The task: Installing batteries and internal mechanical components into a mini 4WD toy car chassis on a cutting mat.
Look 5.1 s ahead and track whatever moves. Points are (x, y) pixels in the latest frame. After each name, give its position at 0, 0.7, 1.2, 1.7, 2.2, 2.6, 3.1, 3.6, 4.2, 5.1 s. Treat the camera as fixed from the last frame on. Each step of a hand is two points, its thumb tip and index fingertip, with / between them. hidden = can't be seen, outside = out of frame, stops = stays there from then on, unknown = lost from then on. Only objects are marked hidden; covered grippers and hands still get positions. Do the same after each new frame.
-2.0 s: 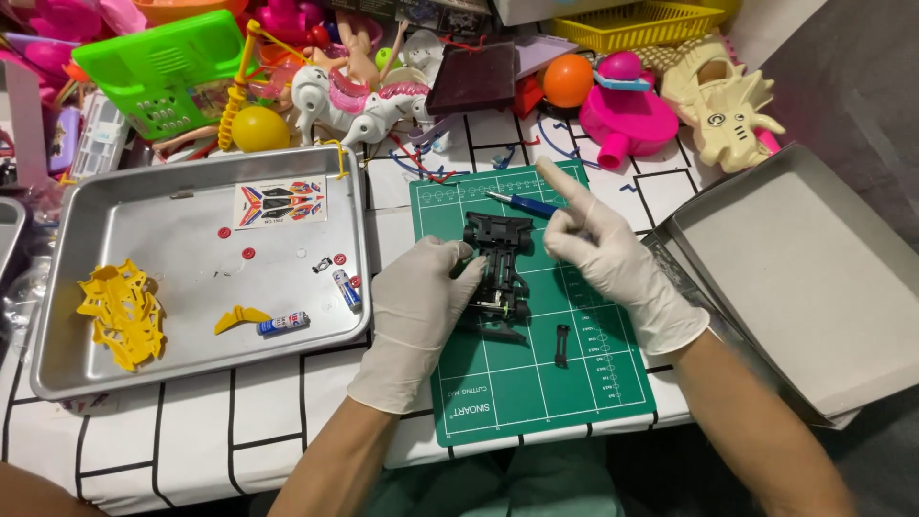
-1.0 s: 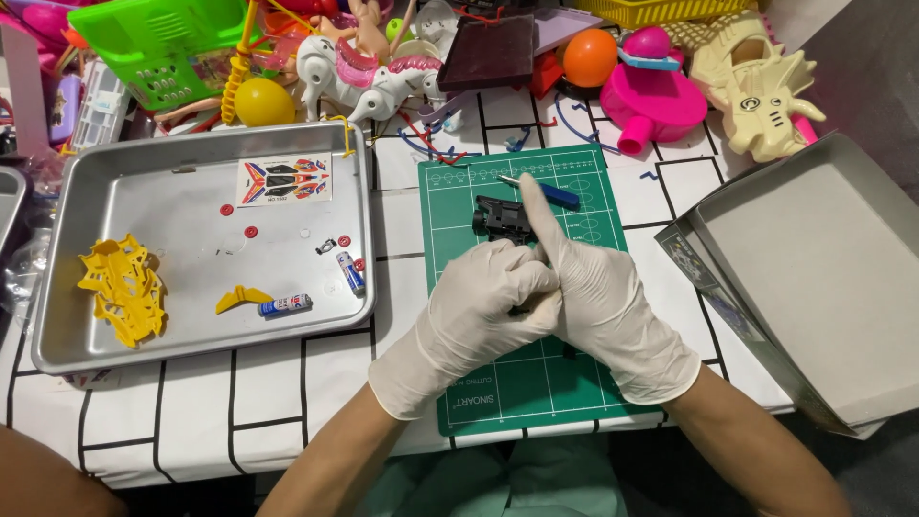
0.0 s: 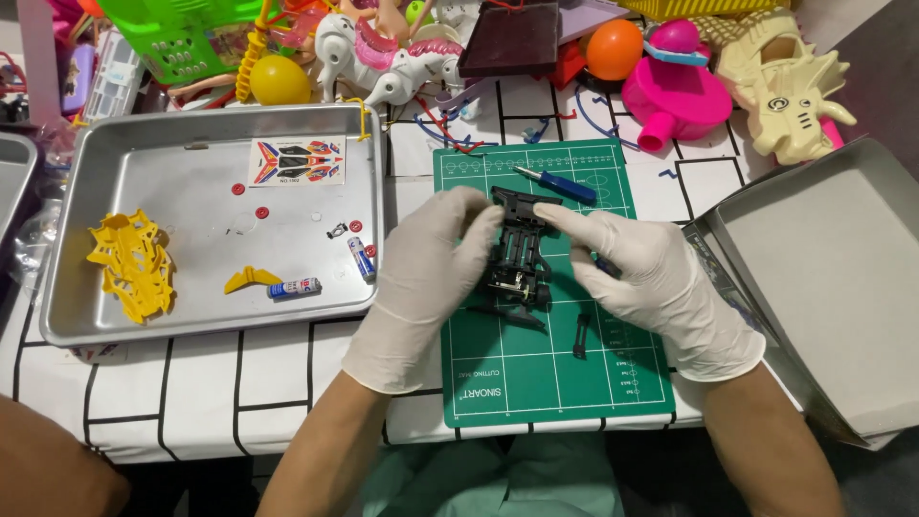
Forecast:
black toy car chassis: (517, 256) (526, 236) (528, 236) (527, 234) (529, 232) (525, 225) stops
small motor with blue end cap: (606, 266) (608, 259) (602, 276) (596, 293) (591, 311) (596, 318) (597, 314) (592, 317) (588, 320) (607, 323)
left hand: (496, 215)/(493, 210) (526, 222)/(520, 201) (518, 229)/(525, 223) (518, 229)/(525, 214) (519, 232)/(525, 203) (516, 224)/(522, 203) (520, 228)/(527, 196) (514, 225)/(519, 195) (515, 230)/(520, 195) (513, 253)/(527, 206)
right hand: (579, 245)/(541, 206) (582, 263)/(544, 225) (588, 266)/(553, 243) (574, 299)/(531, 270) (576, 299)/(533, 264) (581, 302)/(525, 270) (580, 302)/(528, 267) (577, 301)/(529, 265) (570, 305)/(530, 262) (586, 308)/(535, 274)

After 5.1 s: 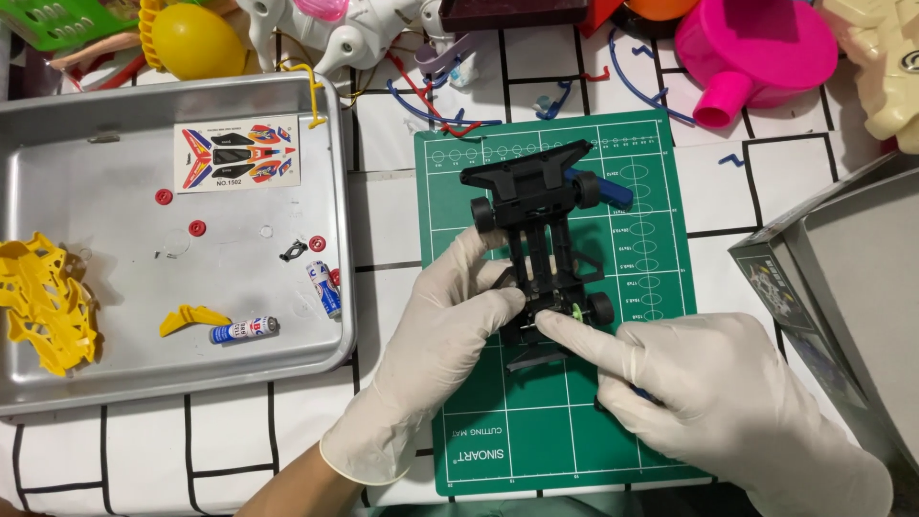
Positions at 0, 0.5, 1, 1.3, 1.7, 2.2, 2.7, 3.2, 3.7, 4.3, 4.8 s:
black toy car chassis: (538, 250) (549, 255) (555, 259) (555, 260) (537, 243) (539, 243) (542, 249) (546, 256) (540, 251) (543, 256) (551, 266)
small motor with blue end cap: (643, 393) hidden hidden hidden (627, 374) (638, 379) hidden hidden hidden (681, 288) (663, 263)
left hand: (518, 299)/(539, 227) (527, 304)/(547, 226) (529, 307)/(553, 231) (530, 308)/(556, 230) (522, 292)/(535, 220) (523, 288)/(532, 212) (523, 296)/(542, 216) (526, 301)/(547, 224) (529, 289)/(539, 230) (526, 306)/(541, 233) (518, 319)/(552, 246)
right hand: (615, 362)/(549, 320) (608, 366)/(543, 316) (600, 352)/(547, 311) (600, 355)/(550, 310) (607, 347)/(540, 294) (621, 346)/(552, 297) (607, 348)/(546, 300) (595, 351)/(547, 301) (590, 342)/(539, 297) (633, 300)/(626, 228) (667, 280)/(645, 235)

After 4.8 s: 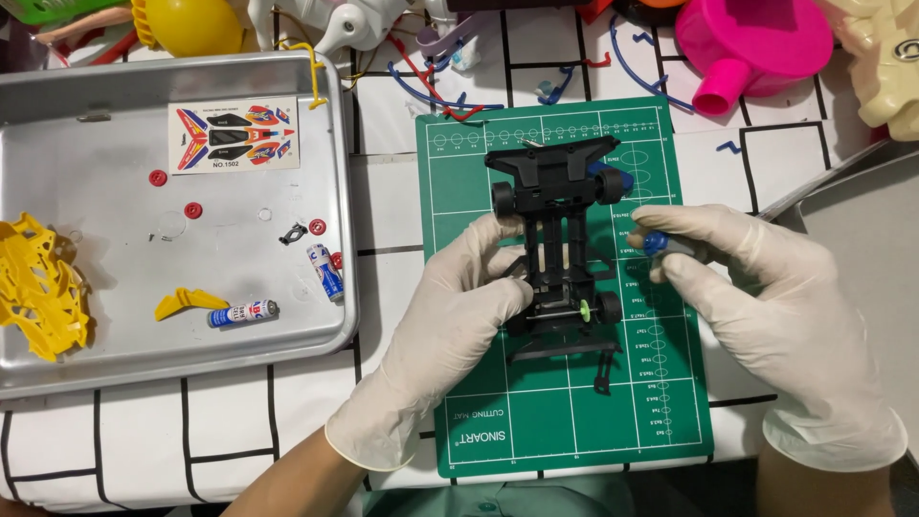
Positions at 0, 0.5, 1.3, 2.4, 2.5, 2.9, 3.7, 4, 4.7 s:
black toy car chassis: (556, 247) (558, 249) (560, 251) (563, 254) (568, 257) (569, 256) (567, 261) (574, 272) (585, 275)
small motor with blue end cap: (665, 246) (652, 268) (639, 278) (650, 271) (642, 277) (634, 267) (618, 247) (618, 247) hidden
left hand: (523, 300)/(556, 228) (520, 303)/(556, 228) (525, 304)/(561, 229) (530, 305)/(567, 232) (531, 305)/(571, 226) (529, 308)/(568, 220) (533, 306)/(568, 233) (539, 315)/(578, 237) (551, 327)/(594, 262)
right hand: (669, 262)/(648, 217) (661, 285)/(643, 245) (649, 292)/(640, 257) (660, 285)/(652, 255) (653, 286)/(646, 268) (637, 252)/(633, 246) (635, 247)/(641, 235) (587, 287)/(585, 270) (574, 283)/(575, 297)

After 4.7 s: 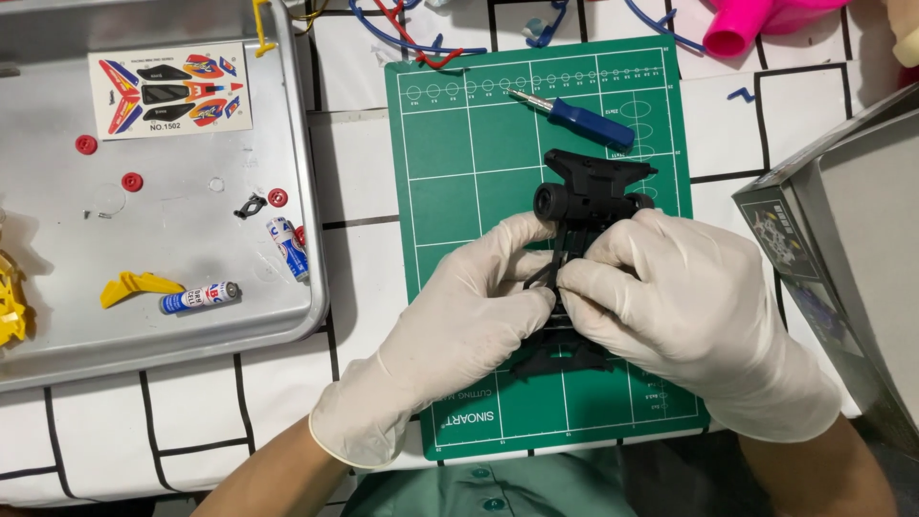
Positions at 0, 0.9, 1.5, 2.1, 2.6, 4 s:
black toy car chassis: (582, 247) (586, 248) (582, 247) (586, 254) (583, 255) (538, 206)
left hand: (543, 305)/(591, 232) (544, 311)/(591, 226) (540, 304)/(587, 230) (544, 302)/(589, 225) (532, 301)/(577, 214) (510, 229)/(523, 168)
right hand: (569, 256)/(570, 271) (567, 278)/(568, 276) (572, 268)/(575, 284) (594, 272)/(582, 286) (661, 241)/(662, 226) (651, 267)/(638, 218)

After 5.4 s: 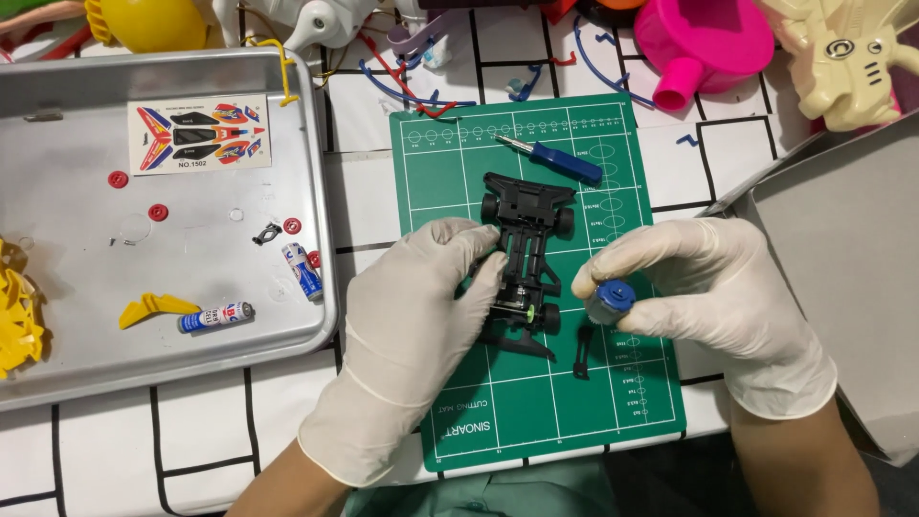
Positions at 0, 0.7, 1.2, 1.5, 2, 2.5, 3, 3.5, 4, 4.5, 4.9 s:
black toy car chassis: (523, 263) (520, 244) stops
small motor with blue end cap: (610, 302) (609, 331) (600, 319) (599, 316) (596, 315) (597, 321) (602, 325) (604, 327) (609, 320) (599, 306) (559, 294)
left hand: (500, 264)/(495, 234) (586, 338)/(587, 283) (586, 331)/(580, 293) (583, 328)/(582, 293) (586, 325)/(575, 280) (594, 336)/(580, 287) (596, 341)/(585, 297) (593, 345)/(585, 297) (598, 341)/(583, 287) (535, 276)/(549, 248) (464, 232)/(485, 195)
right hand: (621, 325)/(601, 272) (599, 336)/(609, 298) (592, 332)/(601, 292) (582, 337)/(600, 292) (584, 329)/(600, 295) (586, 329)/(602, 301) (587, 333)/(605, 297) (588, 339)/(604, 303) (596, 335)/(615, 300) (592, 323)/(613, 287) (558, 310)/(569, 271)

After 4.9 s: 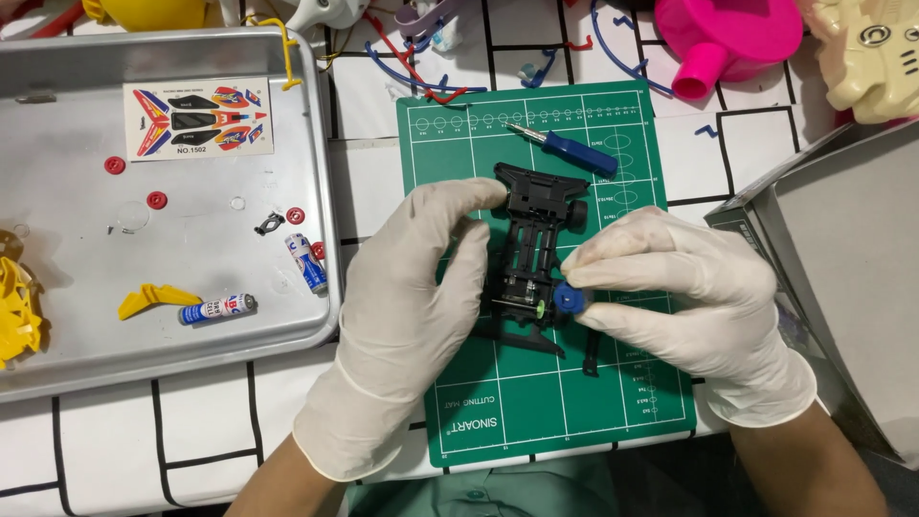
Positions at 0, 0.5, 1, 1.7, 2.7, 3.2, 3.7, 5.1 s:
black toy car chassis: (531, 256) (525, 257) (522, 255) (527, 250) (526, 250) (524, 255) (524, 251) (492, 220)
small motor with blue end cap: (570, 299) (526, 282) (508, 290) hidden hidden (525, 290) (525, 287) (513, 270)
left hand: (472, 232)/(495, 194) (470, 256)/(494, 232) (475, 253)/(486, 251) (514, 282)/(494, 258) (505, 283)/(496, 265) (522, 283)/(488, 251) (521, 281)/(483, 251) (534, 280)/(506, 199)
right hand: (569, 315)/(582, 276) (533, 303)/(541, 285) (516, 306)/(521, 293) (511, 304)/(519, 298) (511, 296)/(508, 295) (555, 268)/(540, 267) (577, 244)/(566, 230) (611, 186)/(600, 156)

